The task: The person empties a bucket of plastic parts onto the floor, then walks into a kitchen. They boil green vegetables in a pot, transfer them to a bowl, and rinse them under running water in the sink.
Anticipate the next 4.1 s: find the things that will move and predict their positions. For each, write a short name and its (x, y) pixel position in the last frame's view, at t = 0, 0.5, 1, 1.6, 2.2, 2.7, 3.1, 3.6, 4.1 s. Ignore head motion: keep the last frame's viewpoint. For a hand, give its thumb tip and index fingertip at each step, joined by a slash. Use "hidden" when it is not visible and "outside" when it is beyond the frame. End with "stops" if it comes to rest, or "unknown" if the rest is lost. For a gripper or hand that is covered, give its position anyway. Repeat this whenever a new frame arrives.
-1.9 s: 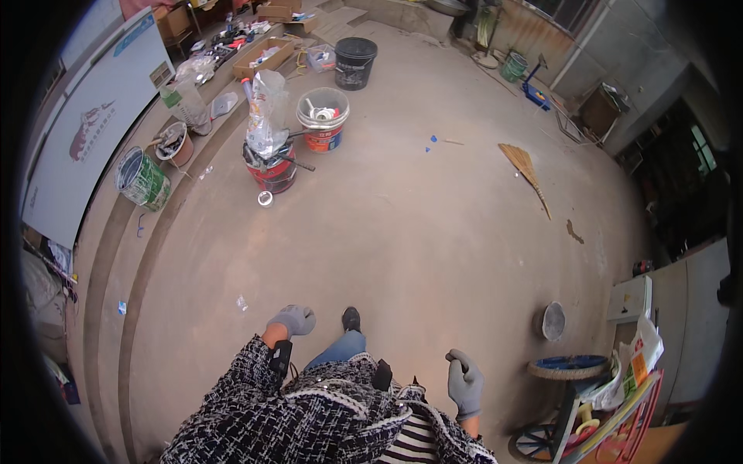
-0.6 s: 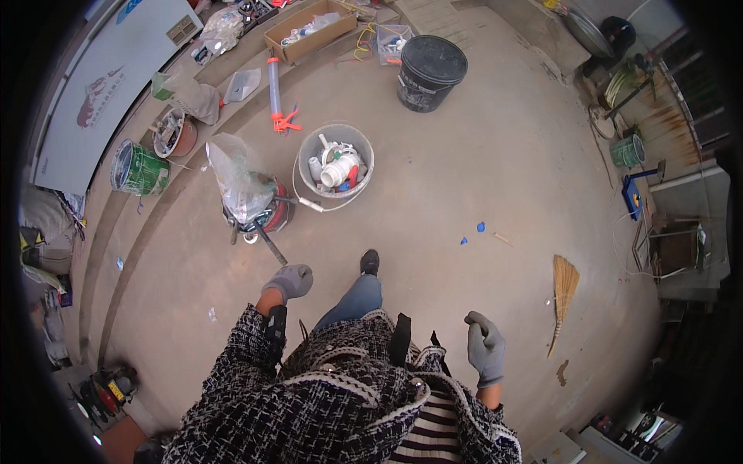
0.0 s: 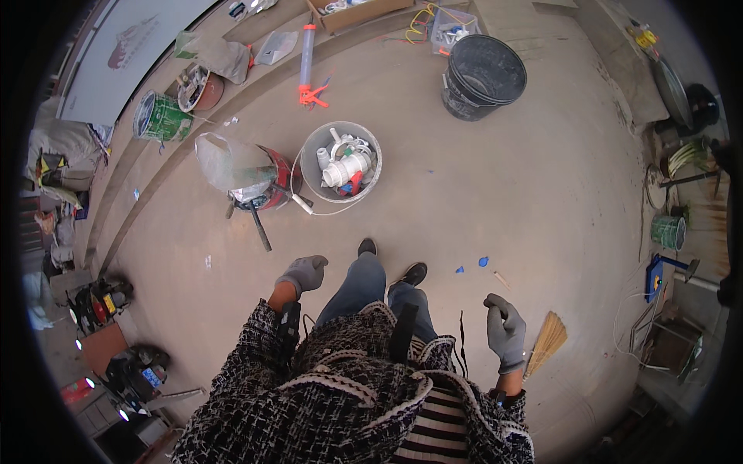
left hand: (322, 265)/(324, 264) (314, 254)/(317, 253) (310, 241)/(311, 242) (345, 239)/(347, 239) (353, 242)/(352, 242) (352, 258)/(353, 257) (336, 259)/(338, 259) (343, 229)/(338, 228) (354, 188)/(354, 184)
right hand: (496, 309)/(493, 300) (439, 229)/(433, 219) (417, 183)/(408, 176) (460, 136)/(445, 128) (447, 135)/(437, 132) (417, 135)/(407, 134) (383, 146)/(375, 147) (368, 183)/(362, 182) (348, 180)/(347, 177)

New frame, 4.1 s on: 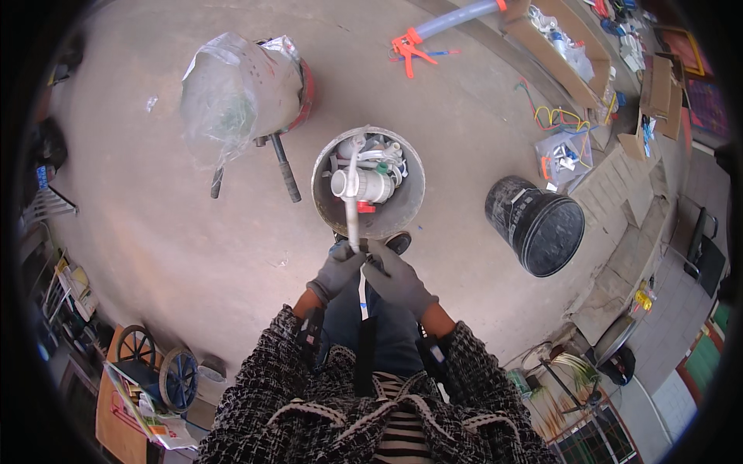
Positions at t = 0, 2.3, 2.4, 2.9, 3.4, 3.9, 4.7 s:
orange and white paint bucket: (368, 183) (474, 123) (475, 122) (429, 144) (359, 191) (345, 188) (346, 211)
heap of assorted plastic parts: (369, 172) (501, 113) (503, 114) (471, 117) stops
left hand: (364, 255)/(365, 241) (508, 146)/(498, 155) (512, 147)/(502, 156) (399, 195)/(395, 204) (347, 261)/(328, 242) (337, 259)/(331, 236) (332, 287)/(329, 260)
right hand: (370, 267)/(370, 251) (519, 151)/(514, 152) (520, 151)/(515, 151) (467, 171)/(460, 169) (398, 218)/(398, 217) (363, 260)/(354, 248) (504, 275)/(499, 266)

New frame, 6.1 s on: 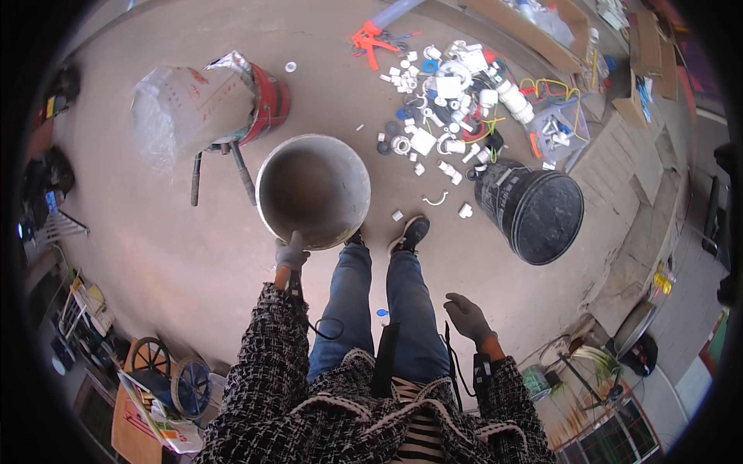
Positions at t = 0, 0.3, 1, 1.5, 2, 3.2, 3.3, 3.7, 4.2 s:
orange and white paint bucket: (312, 191) (305, 202) (304, 283) (317, 215) stops
left hand: (299, 232)/(290, 234) (300, 253)/(304, 256) (321, 321)/(325, 322) (327, 281)/(329, 276) (351, 345)/(353, 340) (373, 373)/(375, 367) (377, 374)/(378, 367) (385, 381)/(386, 376) (385, 382)/(387, 377)
right hand: (450, 306)/(449, 297) (468, 304)/(467, 296) (482, 298)/(480, 290) (478, 301)/(477, 292) (466, 307)/(464, 298) (519, 298)/(515, 295) (521, 295)/(516, 293) (508, 291)/(503, 287) (497, 290)/(493, 288)

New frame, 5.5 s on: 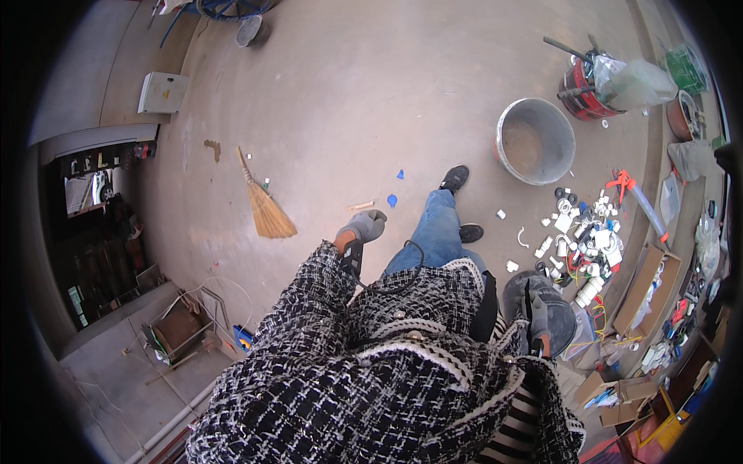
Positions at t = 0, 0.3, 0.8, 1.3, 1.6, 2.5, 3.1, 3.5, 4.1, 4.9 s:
small white pipe cap: (266, 181) (266, 181) (266, 181) (266, 181) (266, 181) (266, 181) (266, 181) (266, 181) (238, 178) (181, 207)
white pipe coupling: hidden (243, 157) (243, 157) (243, 157) (243, 157) (243, 157) (243, 157) (245, 156) (232, 165) (176, 184)
left hand: (380, 223)/(385, 221) (373, 224)/(376, 223) (342, 211)/(347, 210) (311, 223)/(319, 221) (306, 218)/(312, 215) (249, 215)/(253, 213) (232, 165)/(234, 164) (269, 168)/(267, 170) (242, 173)/(245, 174) (181, 201)/(182, 210)
right hand: (525, 297)/(522, 293) (525, 294)/(522, 291) (512, 250)/(511, 249) (453, 136)/(453, 136) (441, 96)/(442, 99) (224, 118)/(231, 111) (242, 141)/(244, 135) (250, 153)/(251, 144) (237, 161)/(240, 158) (179, 177)/(183, 182)

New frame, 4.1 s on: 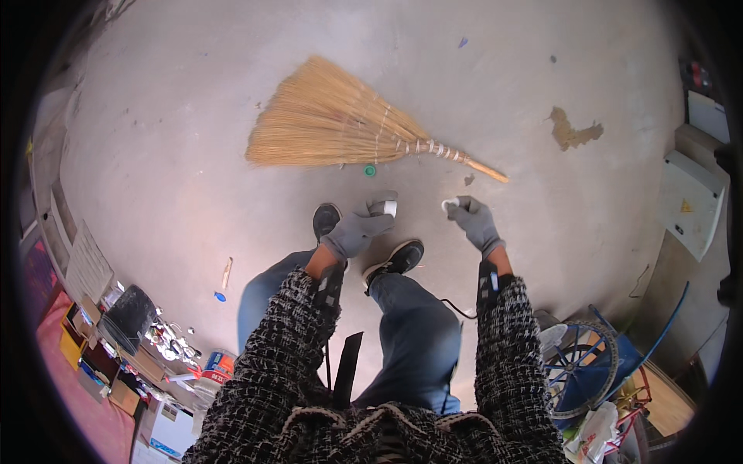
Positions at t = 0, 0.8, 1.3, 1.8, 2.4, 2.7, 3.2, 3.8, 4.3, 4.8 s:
small white pipe cap: (390, 209) outside outside hidden hidden hidden (155, 423) (125, 399) (119, 393) (118, 389)
white pipe coupling: (449, 204) outside outside (150, 445) (146, 435) (165, 433) (151, 422) (122, 398) (117, 393) (118, 390)
left hand: (390, 222)/(394, 205) outside outside/(182, 459) (152, 444)/(144, 430) (141, 431)/(139, 426) (164, 429)/(162, 423) (153, 420)/(150, 412) (124, 397)/(123, 388) (116, 390)/(116, 384) (120, 390)/(118, 383)
right hand: (448, 206)/(449, 206) outside outside/(193, 463) (152, 445)/(146, 436) (142, 427)/(139, 421) (147, 419)/(146, 412) (113, 387)/(109, 376) (89, 355)/(89, 346) stops

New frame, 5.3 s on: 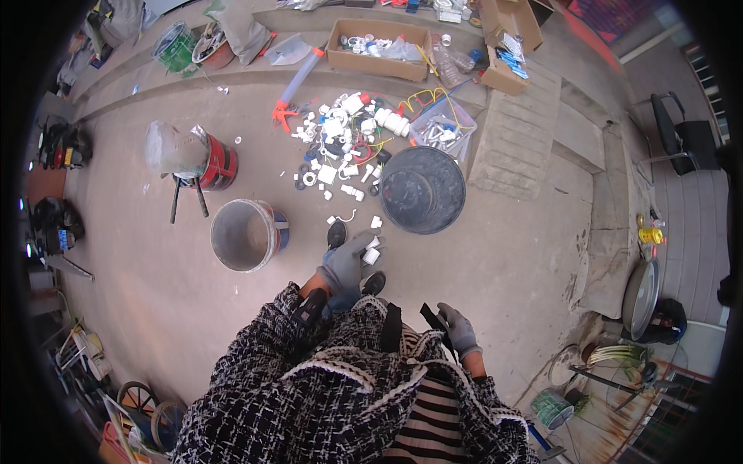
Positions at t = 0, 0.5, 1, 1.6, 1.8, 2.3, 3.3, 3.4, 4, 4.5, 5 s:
small white pipe cap: (373, 242) (371, 239) (361, 243) (357, 242) (358, 244) (389, 204) (379, 203) stops
white pipe coupling: (370, 256) (379, 253) (374, 256) (377, 256) (379, 257) (410, 228) (416, 202) stops
left hand: (366, 237)/(378, 233) (383, 249)/(389, 234) (375, 242)/(383, 236) (374, 239)/(384, 237) (375, 238)/(386, 236) (411, 236)/(412, 214) (355, 237)/(366, 234) (351, 238)/(362, 234) (320, 237)/(335, 240) (287, 237)/(302, 239) (281, 243)/(297, 243)

